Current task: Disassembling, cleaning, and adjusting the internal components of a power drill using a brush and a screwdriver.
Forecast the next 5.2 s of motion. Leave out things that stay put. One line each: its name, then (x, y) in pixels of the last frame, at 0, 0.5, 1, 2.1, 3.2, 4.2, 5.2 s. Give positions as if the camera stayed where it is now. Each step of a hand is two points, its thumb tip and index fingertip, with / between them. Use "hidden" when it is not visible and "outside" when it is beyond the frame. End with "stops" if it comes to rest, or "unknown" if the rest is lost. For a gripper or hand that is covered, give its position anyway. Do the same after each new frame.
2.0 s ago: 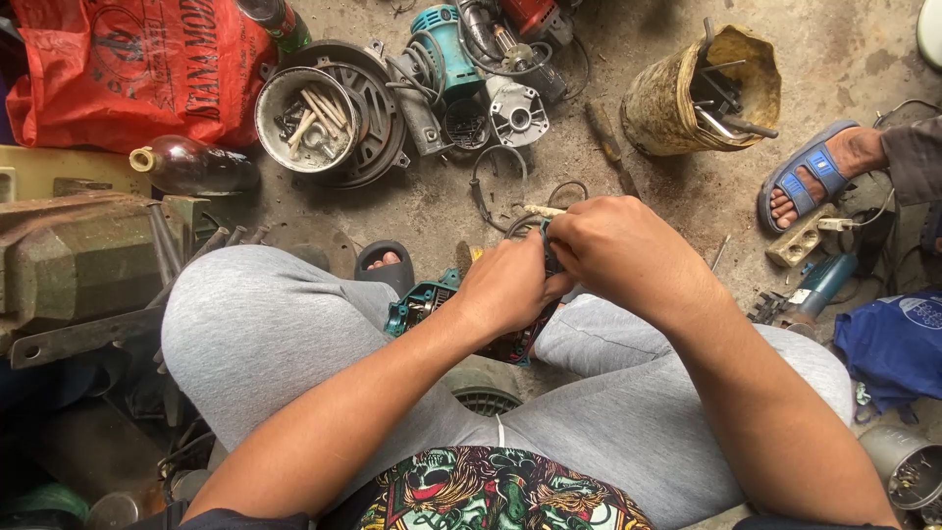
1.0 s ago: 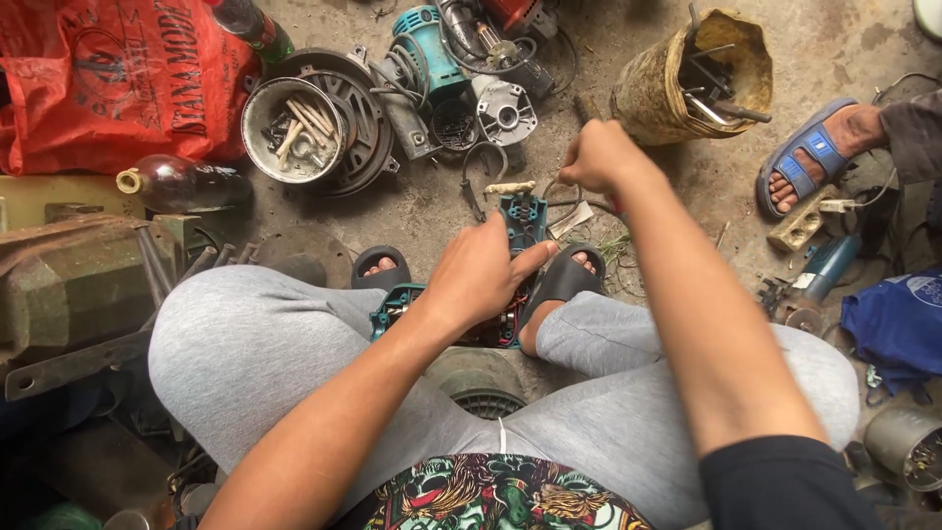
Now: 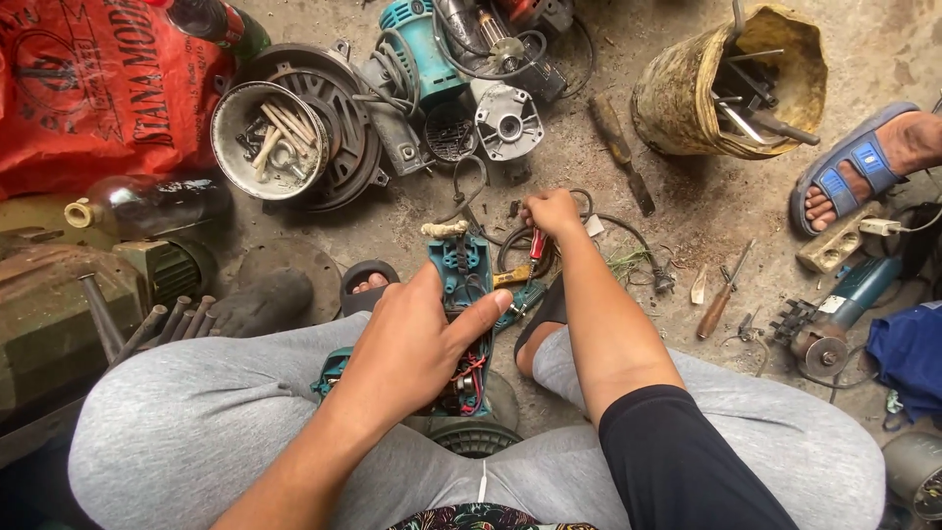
opened teal power drill: (467, 331) (467, 333) (471, 336) (470, 334) (474, 358) (437, 322) (457, 347)
red-handled screwdriver: (539, 244) (529, 242) (532, 241) (536, 246) (563, 393) hidden hidden
left hand: (504, 295)/(469, 305) (503, 301)/(468, 302) (505, 303)/(469, 304) (499, 309)/(466, 310) (504, 333)/(456, 336) (460, 286)/(446, 298) (470, 311)/(461, 321)
right hand: (526, 206)/(523, 209) (522, 207)/(523, 200) (519, 204)/(522, 194) (521, 206)/(526, 195) (603, 236)/(605, 218) (534, 244)/(540, 236) (534, 234)/(553, 229)

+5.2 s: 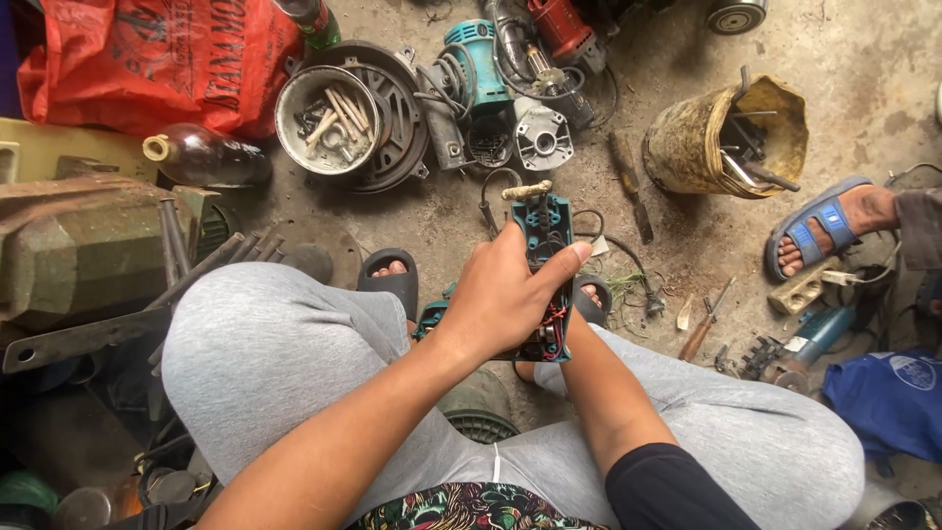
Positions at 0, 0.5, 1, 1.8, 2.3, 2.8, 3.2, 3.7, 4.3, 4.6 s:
opened teal power drill: (545, 283) (553, 289) (558, 300) (579, 299) (586, 311) (594, 294) (599, 275) (586, 287) (564, 282) (560, 273)
wide brush with yellow handle: hidden (643, 194) (605, 214) (665, 212) (668, 217) (700, 208) (715, 199) (697, 211) (677, 198) (733, 184)
left hand: (570, 244)/(544, 265) (594, 260)/(566, 272) (586, 240)/(579, 254) (562, 243)/(576, 246) (560, 214)/(558, 194) (573, 261)/(566, 231) (557, 246)/(521, 204) (616, 322)/(611, 249) (614, 313)/(605, 253) (604, 296)/(585, 256)
right hand: (555, 247)/(570, 247) (643, 235)/(673, 245) (594, 275)/(572, 272) (639, 269)/(625, 272) (636, 280)/(645, 288) (644, 267)/(647, 274) (662, 257)/(663, 261) (651, 263)/(654, 268) (616, 252)/(634, 259) (665, 230)/(687, 239)

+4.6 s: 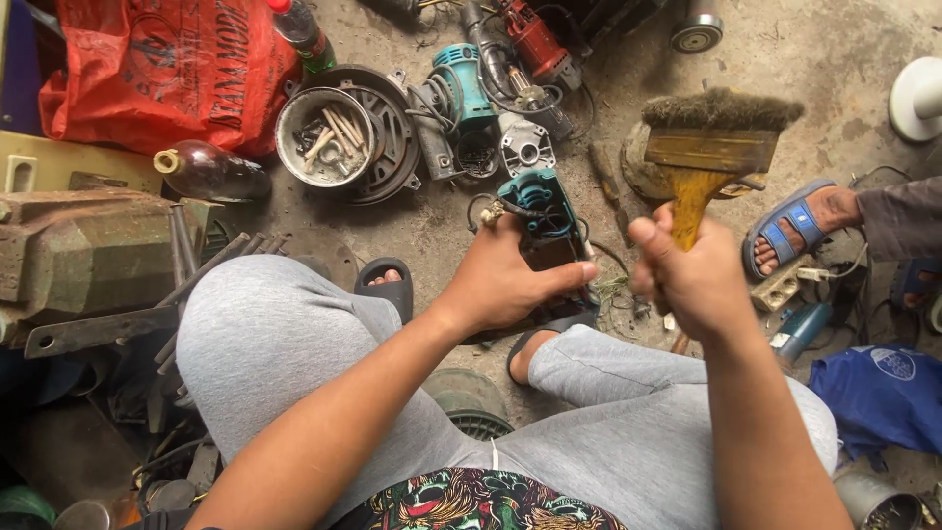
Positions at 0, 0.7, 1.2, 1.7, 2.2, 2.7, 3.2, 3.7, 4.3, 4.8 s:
opened teal power drill: (548, 258) (548, 300) (560, 338) (563, 344) (564, 348) (560, 350) (564, 348) (563, 350) (566, 344) (567, 327)
wide brush with yellow handle: (701, 174) (691, 187) (691, 226) (666, 239) (662, 244) (667, 253) (687, 243) (675, 248) (695, 254) (667, 269)
left hand: (589, 276)/(570, 243) (574, 314)/(552, 280) (577, 366)/(566, 326) (579, 381)/(563, 330) (584, 384)/(567, 331) (584, 385)/(562, 330) (581, 388)/(561, 331) (578, 389)/(562, 332) (574, 375)/(559, 341) (583, 351)/(555, 315)
right hand: (642, 219)/(663, 228) (750, 231)/(809, 198) (812, 152)/(808, 175) (718, 198)/(727, 251) (668, 229)/(687, 281) (675, 262)/(682, 319) (670, 242)/(681, 287) (679, 247)/(697, 286) (729, 271)/(748, 283) (636, 325)/(650, 343)

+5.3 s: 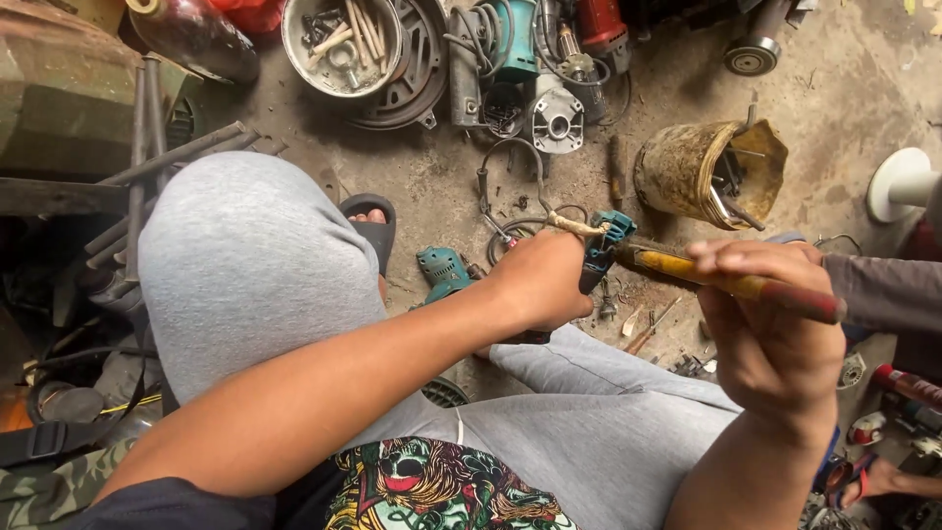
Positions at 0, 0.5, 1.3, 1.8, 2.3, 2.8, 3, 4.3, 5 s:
opened teal power drill: (589, 272) (593, 259) (591, 274) (594, 289) (593, 288) (589, 293) (590, 291) (566, 318) (582, 299)
wide brush with yellow handle: (684, 268) (692, 249) (724, 248) (748, 239) (730, 265) (701, 272) (720, 271) (651, 262) (653, 272)
left hand: (575, 303)/(561, 288) (573, 291)/(565, 272) (587, 303)/(573, 286) (597, 316)/(579, 297) (598, 316)/(578, 292) (592, 322)/(575, 283) (590, 322)/(577, 291) (585, 319)/(583, 304) (594, 325)/(584, 280)
right hand: (697, 286)/(731, 268) (671, 261)/(704, 233) (701, 236)/(743, 222) (731, 229)/(775, 226) (710, 260)/(762, 242) (683, 272)/(718, 240) (694, 274)/(742, 249) (628, 268)/(661, 230) (650, 270)/(656, 272)

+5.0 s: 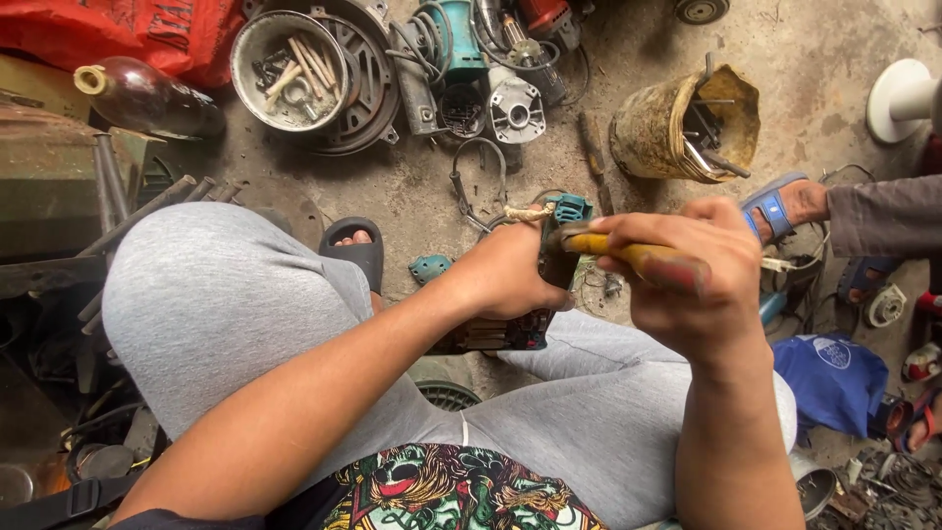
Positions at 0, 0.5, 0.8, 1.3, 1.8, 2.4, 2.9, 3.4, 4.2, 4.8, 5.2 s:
opened teal power drill: (548, 283) (556, 275) (554, 280) (553, 280) (555, 277) (559, 280) (554, 281) (555, 283) (561, 275) (558, 280) (493, 286)
wide brush with yellow handle: (596, 246) (589, 244) (601, 257) (598, 261) (669, 232) (676, 232) (628, 238) (663, 230) (662, 231) (649, 240) (665, 240)
left hand: (561, 306)/(547, 264) (561, 309)/(552, 266) (560, 310)/(557, 274) (559, 313)/(550, 282) (563, 309)/(545, 286) (566, 318)/(554, 278) (561, 317)/(551, 278) (559, 317)/(549, 283) (552, 310)/(561, 240) (534, 282)/(572, 233) (534, 277)/(564, 224)
right hand: (594, 244)/(598, 245) (593, 244)/(597, 242) (609, 257)/(607, 262) (585, 265)/(586, 254) (654, 225)/(675, 208) (674, 234)/(718, 208) (620, 243)/(640, 225) (645, 233)/(688, 216) (646, 230)/(674, 209) (635, 251)/(652, 216) (650, 246)/(682, 228)

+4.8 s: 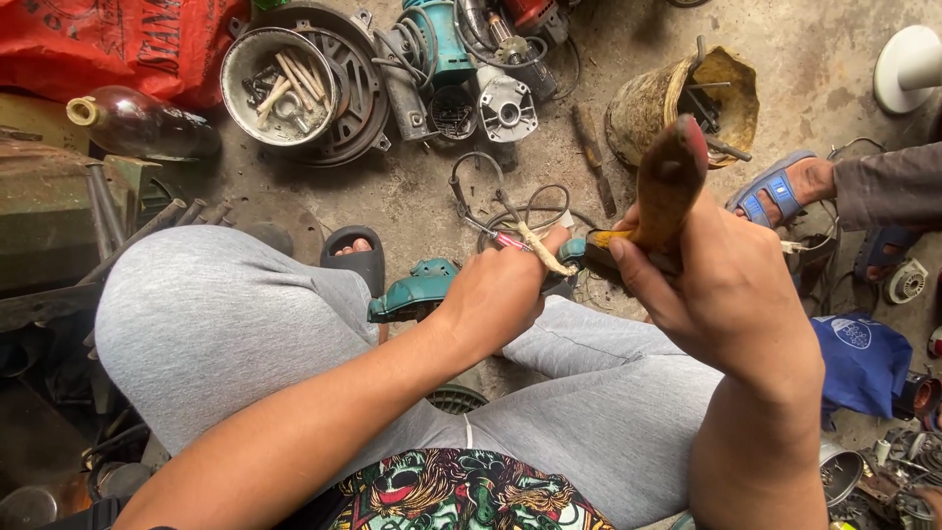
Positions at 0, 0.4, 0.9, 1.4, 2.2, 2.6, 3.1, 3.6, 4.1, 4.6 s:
opened teal power drill: (552, 280) (488, 289) (546, 280) (549, 292) (556, 305) (547, 285) (545, 272) (547, 276) (535, 258) (515, 251)
wide brush with yellow handle: (636, 236) (651, 235) (661, 234) (681, 231) (647, 232) (655, 244) (634, 213) (690, 227) (629, 250) (598, 289)
left hand: (528, 283)/(563, 231) (528, 277)/(556, 222) (532, 304)/(551, 228) (548, 322)/(545, 257) (557, 345)/(542, 313) (560, 312)/(545, 288) (545, 295)/(531, 224) (558, 299)/(539, 237) (570, 274)/(548, 236) (552, 272)/(536, 195)
right hand: (623, 247)/(637, 212) (638, 241)/(666, 222) (667, 356)/(625, 249) (642, 230)/(650, 262) (612, 224)/(615, 222) (613, 302)/(615, 258) (608, 214)/(635, 180) (670, 230)/(704, 208) (593, 244)/(596, 234) (564, 268)/(541, 264)

